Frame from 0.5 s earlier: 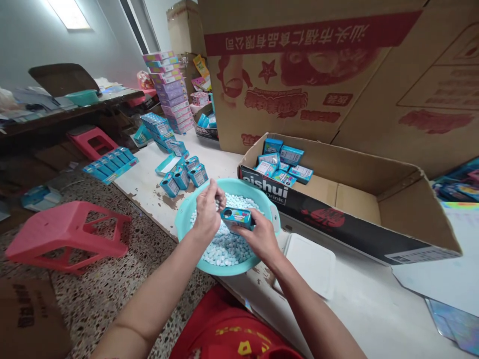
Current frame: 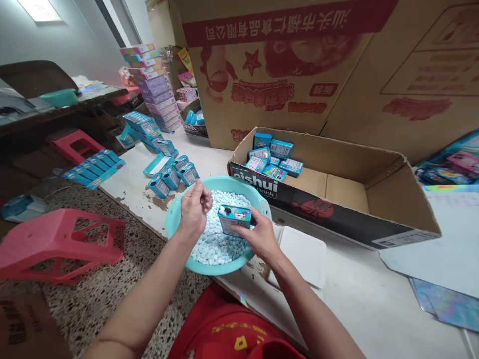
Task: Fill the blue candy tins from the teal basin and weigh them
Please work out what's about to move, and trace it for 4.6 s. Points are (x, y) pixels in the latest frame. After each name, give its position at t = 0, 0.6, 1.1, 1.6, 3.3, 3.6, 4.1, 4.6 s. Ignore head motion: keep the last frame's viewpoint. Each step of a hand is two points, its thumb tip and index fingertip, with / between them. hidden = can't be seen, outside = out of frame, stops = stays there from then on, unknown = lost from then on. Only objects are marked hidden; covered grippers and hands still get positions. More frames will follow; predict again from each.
blue candy tin: (235, 219) (306, 245) (312, 252) stops
blue candy tin: (275, 173) (275, 173) (275, 173) hidden (213, 217) (229, 213) (229, 226) (231, 220)
left hand: (205, 180)/(206, 196) (221, 240)/(223, 224) (222, 251)/(226, 227) (220, 249)/(222, 242) (216, 203)/(216, 207) (221, 203)/(219, 209) (217, 198)/(214, 205) (200, 184)/(202, 194)
right hand: (230, 225)/(236, 217) (297, 246)/(306, 237) (319, 188)/(329, 175) unknown

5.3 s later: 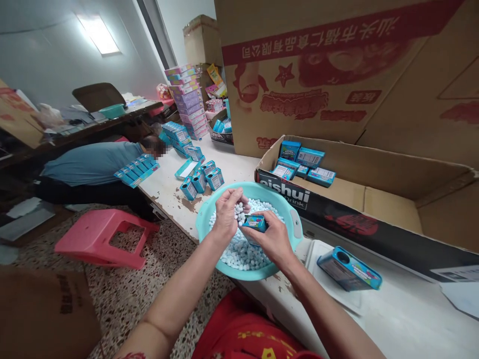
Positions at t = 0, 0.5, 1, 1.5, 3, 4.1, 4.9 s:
blue candy tin: (254, 223) (253, 223) (259, 223) (279, 213) (255, 222) (266, 224) (260, 222)
left hand: (245, 188)/(241, 196) (241, 182)/(246, 199) (236, 184)/(239, 195) (270, 254)/(263, 239) (247, 187)/(245, 193) (238, 191)/(238, 195) (238, 193)/(234, 198)
right hand: (244, 226)/(249, 218) (244, 227)/(248, 218) (251, 225)/(258, 215) (271, 212)/(281, 203) (247, 223)/(253, 215) (257, 224)/(264, 214) (252, 225)/(260, 216)

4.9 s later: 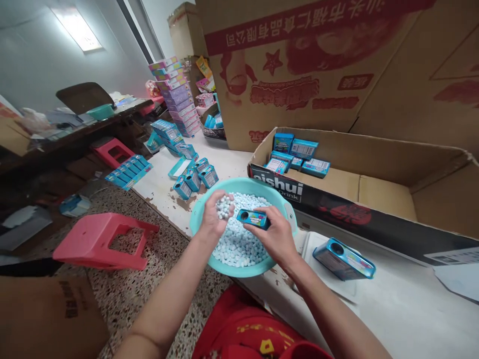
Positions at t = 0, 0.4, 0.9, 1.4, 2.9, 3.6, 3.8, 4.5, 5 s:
blue candy tin: (344, 260) (344, 260) (344, 260) (344, 260) (266, 214) (343, 247) (342, 257) stops
blue candy tin: (252, 219) (246, 222) (251, 225) (477, 304) (440, 314) stops
left hand: (228, 192)/(225, 197) (234, 188)/(229, 197) (223, 182)/(221, 192) (237, 229)/(236, 219) (237, 201)/(246, 201) (245, 224)/(244, 216) (245, 225)/(244, 217) (248, 227)/(247, 218) (248, 236)/(249, 234)
right hand: (245, 223)/(252, 213) (238, 226)/(243, 216) (243, 227)/(251, 216) (468, 292)/outside (269, 216)/(269, 206) (340, 253)/(352, 246) (340, 262)/(349, 257) (395, 285)/(385, 274) (363, 273)/(374, 263)

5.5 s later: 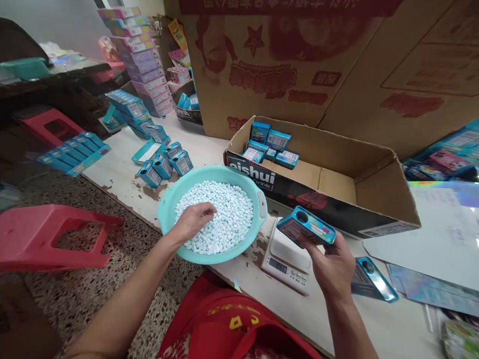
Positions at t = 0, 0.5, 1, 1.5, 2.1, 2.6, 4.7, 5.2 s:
blue candy tin: (305, 228) (249, 216) (161, 160) (166, 168) (172, 178) (172, 178) hidden hidden
blue candy tin: (372, 279) (372, 279) (372, 279) (366, 268) (307, 239) (307, 239) hidden hidden
blue candy tin: (253, 155) (253, 155) (253, 155) (253, 155) (253, 155) (253, 155) (250, 154) (267, 150)
left hand: (214, 214)/(216, 215) (243, 211)/(249, 197) (166, 168)/(155, 160) (192, 186)/(190, 179) (218, 222)/(215, 223) (207, 196)/(208, 197) (203, 208)/(205, 195) (218, 233)/(221, 220)
right hand: (300, 234)/(310, 230) (248, 224)/(253, 214) (354, 251)/(385, 242) (359, 259)/(376, 266) (362, 249)/(353, 240) (359, 254)/(348, 250) (244, 159)/(252, 150) (270, 153)/(275, 140)

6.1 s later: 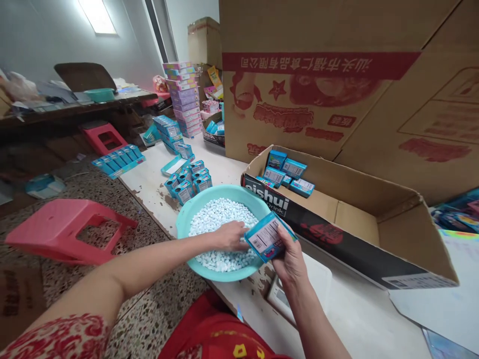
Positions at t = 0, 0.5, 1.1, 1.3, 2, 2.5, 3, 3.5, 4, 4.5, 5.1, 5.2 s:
blue candy tin: (269, 237) (244, 228) (235, 224) (236, 224) (241, 223) (246, 224) (253, 223) (237, 226) (239, 223) stops
left hand: (249, 248)/(250, 240) (228, 205)/(223, 206) (229, 191)/(224, 197) (231, 190)/(227, 196) (235, 191)/(234, 199) (231, 193)/(231, 199) (234, 241)/(233, 235) (230, 190)/(224, 192) (235, 188)/(230, 197) (240, 186)/(235, 194) stops
right hand: (277, 225)/(276, 222) (235, 229)/(243, 221) (227, 229)/(234, 220) (229, 228)/(235, 219) (231, 227)/(237, 218) (237, 228)/(245, 218) (245, 221)/(254, 213) (229, 227)/(237, 219) (227, 228)/(236, 217) (230, 226)/(237, 216) stops

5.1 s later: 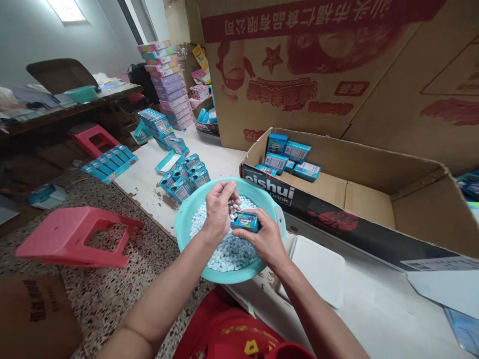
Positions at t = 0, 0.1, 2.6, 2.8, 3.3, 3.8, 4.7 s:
blue candy tin: (245, 222) (245, 220) (334, 258) stops
blue candy tin: (275, 162) (275, 162) outside (447, 320) (403, 308) stops
left hand: (239, 179)/(235, 189) (240, 180)/(236, 189) (237, 246)/(234, 240) (237, 244)/(234, 237) (234, 230)/(231, 228) (233, 231)/(235, 223) (243, 247)/(240, 242)
right hand: (232, 224)/(239, 213) (232, 223)/(239, 212) (448, 246)/outside (413, 312)/(438, 324) (407, 323)/(471, 336) (326, 284)/(376, 278) (328, 263)/(342, 258)

